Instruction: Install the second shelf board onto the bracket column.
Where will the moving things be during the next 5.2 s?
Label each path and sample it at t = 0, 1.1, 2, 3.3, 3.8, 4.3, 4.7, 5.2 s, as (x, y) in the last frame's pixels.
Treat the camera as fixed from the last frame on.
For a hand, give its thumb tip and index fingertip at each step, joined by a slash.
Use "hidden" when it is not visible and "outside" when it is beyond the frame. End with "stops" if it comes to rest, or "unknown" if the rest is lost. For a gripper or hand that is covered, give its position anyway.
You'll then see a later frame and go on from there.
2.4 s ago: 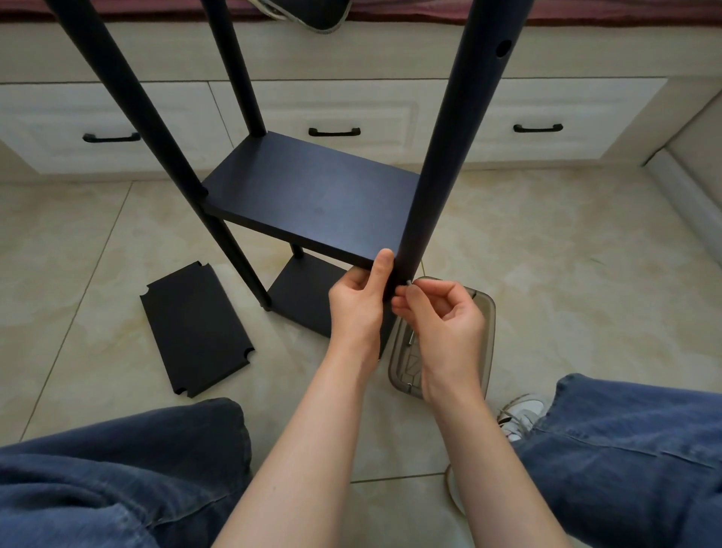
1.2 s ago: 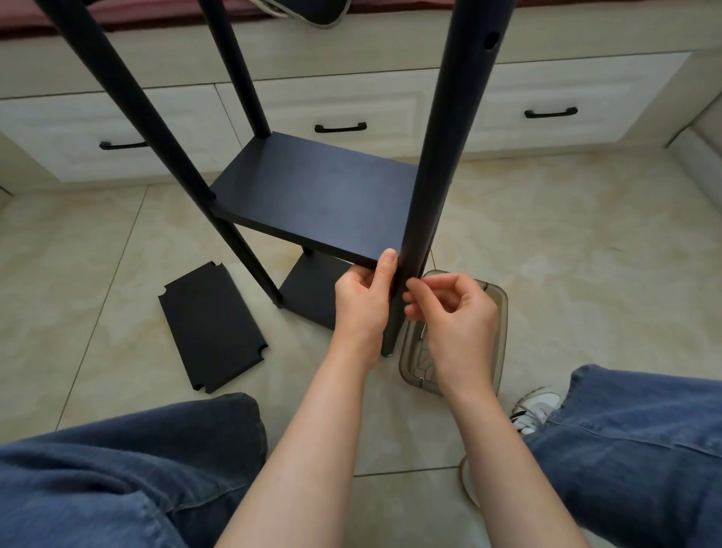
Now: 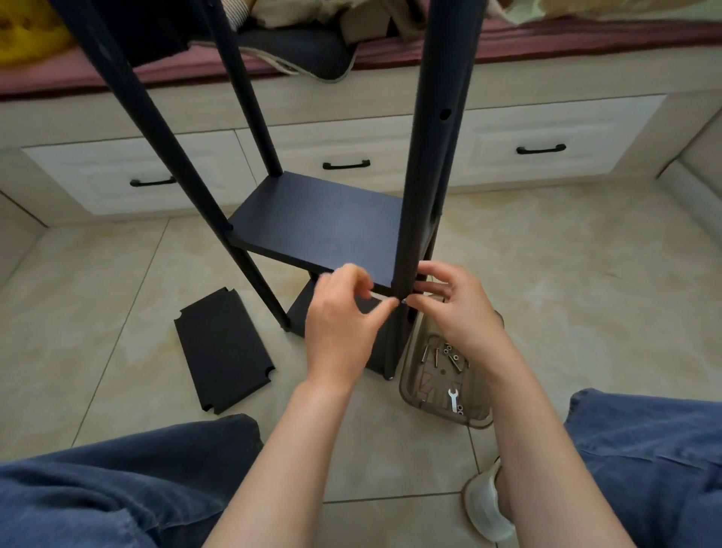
black shelf rack with four posts: (327, 229) (356, 226) (367, 227) (372, 217) (365, 214) (347, 216) (318, 209) (232, 177)
left hand: (394, 298)/(374, 291) (411, 290)/(400, 263) (409, 287)/(398, 258) (410, 283)/(393, 259) (413, 281)/(399, 252) (424, 287)/(421, 255) (406, 266)/(396, 211) (312, 193)/(297, 154)
right hand: (403, 295)/(401, 261) (440, 364)/(433, 363) (454, 351)/(445, 353) (468, 338)/(466, 335) (460, 300)/(461, 299) (461, 276)/(458, 278) (419, 272)/(407, 279) (327, 200)/(323, 213)

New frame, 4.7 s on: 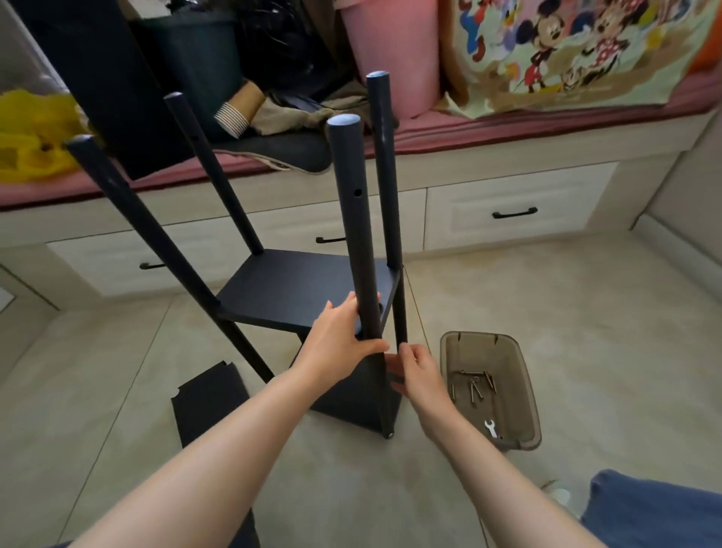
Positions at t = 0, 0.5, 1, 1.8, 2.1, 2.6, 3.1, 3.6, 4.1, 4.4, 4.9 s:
black shelf rack with four posts: (305, 292) (227, 269) (159, 283) (154, 372) (154, 401) (153, 419) (151, 420) (155, 415) (146, 395) (156, 402) (155, 400)
silver bolt: hidden hidden hidden hidden hidden hidden (163, 450) (165, 451) (152, 435) (163, 449) (163, 449)
small silver nut: hidden hidden hidden (212, 327) (207, 357) (205, 371) (203, 386) (200, 402) (186, 411) (177, 416) hidden
left hand: (387, 340)/(376, 289) (296, 281)/(284, 246) (200, 278)/(186, 250) (150, 379)/(146, 365) (157, 417)/(142, 398) (150, 444)/(151, 437) (159, 446)/(158, 492) (159, 445)/(154, 447) (159, 442)/(151, 392) (163, 444)/(160, 397) (167, 445)/(164, 397)
right hand: (403, 343)/(392, 351) (312, 282)/(310, 294) (230, 280)/(237, 290) (203, 335)/(202, 334) (200, 360)/(206, 363) (196, 382)/(206, 392) (193, 395)/(210, 404) (195, 399)/(199, 406) (182, 418)/(183, 415) (174, 421)/(179, 421) (171, 435)/(166, 442)

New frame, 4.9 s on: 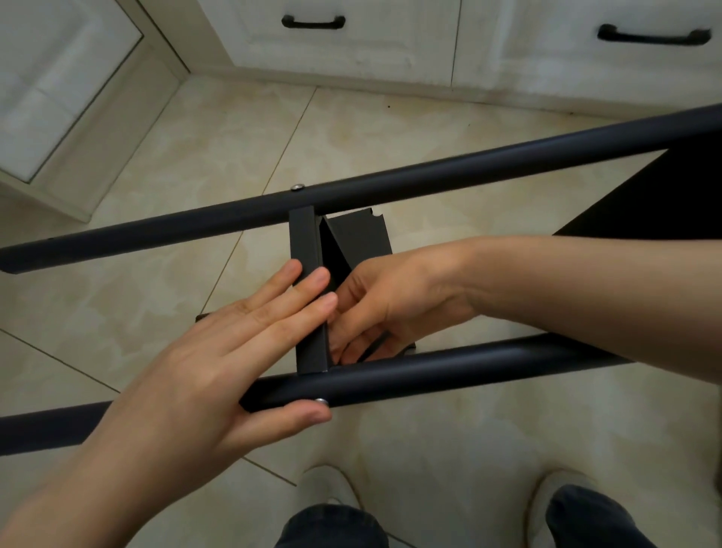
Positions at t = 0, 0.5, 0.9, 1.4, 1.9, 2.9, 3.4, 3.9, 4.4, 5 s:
right hand: (325, 347)/(317, 358) (327, 352)/(322, 362) (331, 351)/(324, 360) (325, 358)/(333, 373) (330, 359)/(336, 372) (326, 362)/(342, 377) (322, 356)/(335, 372) (323, 350)/(337, 371) (324, 360)/(342, 370) (326, 358)/(348, 369)

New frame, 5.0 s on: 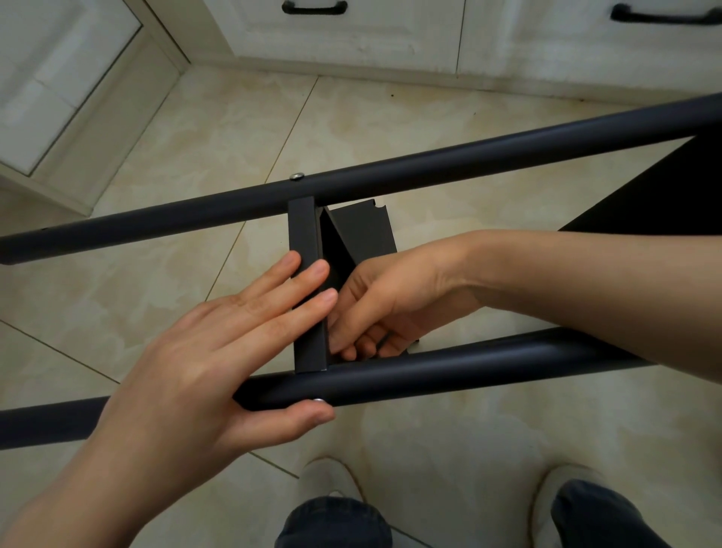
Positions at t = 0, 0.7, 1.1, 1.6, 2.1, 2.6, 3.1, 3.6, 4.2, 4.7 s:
black shelf rack with four posts: (310, 287) (310, 288) (310, 290) (312, 289) (313, 279) (306, 317) (316, 304) (345, 281) hidden hidden
left hand: (331, 403)/(325, 281) (333, 404)/(326, 285) (332, 403)/(325, 285) (337, 403)/(331, 293) (335, 396)/(329, 287) (269, 421)/(272, 436) (199, 376)/(207, 347) (157, 319)/(221, 269) unknown
right hand: (326, 350)/(347, 361) (326, 354)/(342, 368) (325, 355)/(346, 370) (327, 356)/(342, 374) (356, 350)/(347, 355) (417, 379)/(354, 327) (470, 358)/(392, 324) (548, 287)/(459, 227) outside unknown

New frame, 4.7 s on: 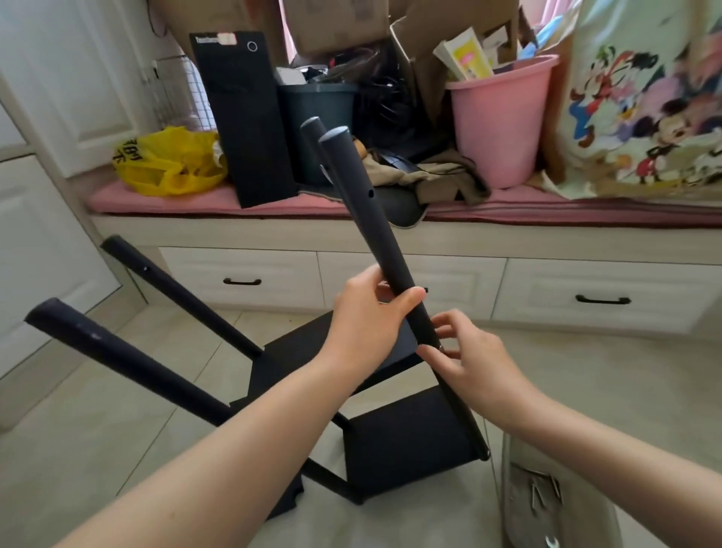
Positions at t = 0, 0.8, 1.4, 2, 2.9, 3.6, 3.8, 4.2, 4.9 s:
black shelf rack with four posts: (333, 362) (360, 354) (368, 361) (360, 367) (397, 369) (417, 382) stops
left hand: (419, 286)/(414, 279) (322, 420)/(355, 357) (356, 442)/(382, 421) (306, 437)/(312, 412) (429, 451)/(423, 430) (433, 424)/(431, 461) (412, 457)/(412, 475) (439, 444)/(441, 451) (436, 445)/(436, 439)
right hand: (416, 343)/(422, 322) (460, 337)/(455, 320) (465, 365)/(484, 349) (363, 399)/(379, 400) (434, 422)/(427, 418) (470, 469)/(449, 424) (445, 457)/(441, 419) (435, 456)/(440, 411) (437, 452)/(437, 416)

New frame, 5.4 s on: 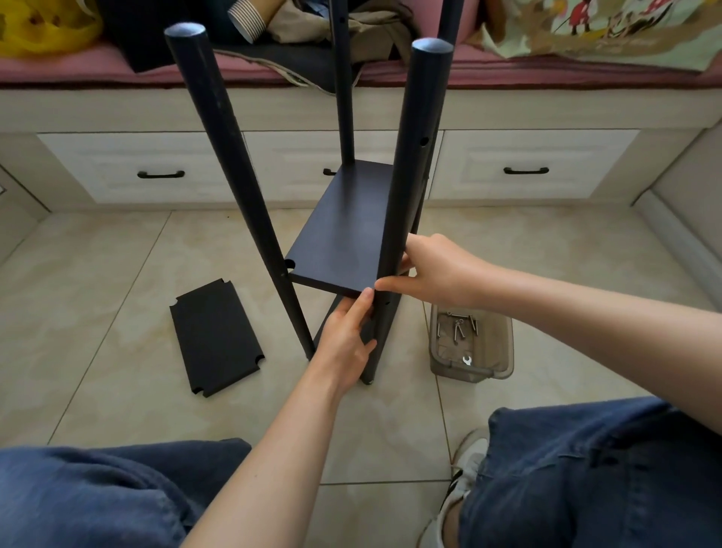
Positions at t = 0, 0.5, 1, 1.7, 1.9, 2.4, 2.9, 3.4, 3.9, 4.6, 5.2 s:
black shelf rack with four posts: (350, 232) (351, 230) (353, 229) (356, 230) (356, 231) (364, 229) (366, 230) (360, 229) (357, 230) stops
translucent plastic hardware box: (470, 341) (470, 341) (472, 324) (442, 374) (440, 381) stops
silver bolt: (473, 325) (473, 325) (473, 325) (473, 325) (473, 325) hidden hidden hidden (439, 342) (352, 332) (339, 324)
right hand: (372, 283)/(372, 256) (428, 297)/(424, 289) (447, 369)/(451, 368) (425, 431)/(421, 423) (420, 397)/(431, 407) (437, 385)/(432, 366) (441, 393)/(433, 370) (440, 391)/(432, 386) (431, 342)/(427, 341) (403, 324)/(400, 312) (396, 317)/(399, 307)

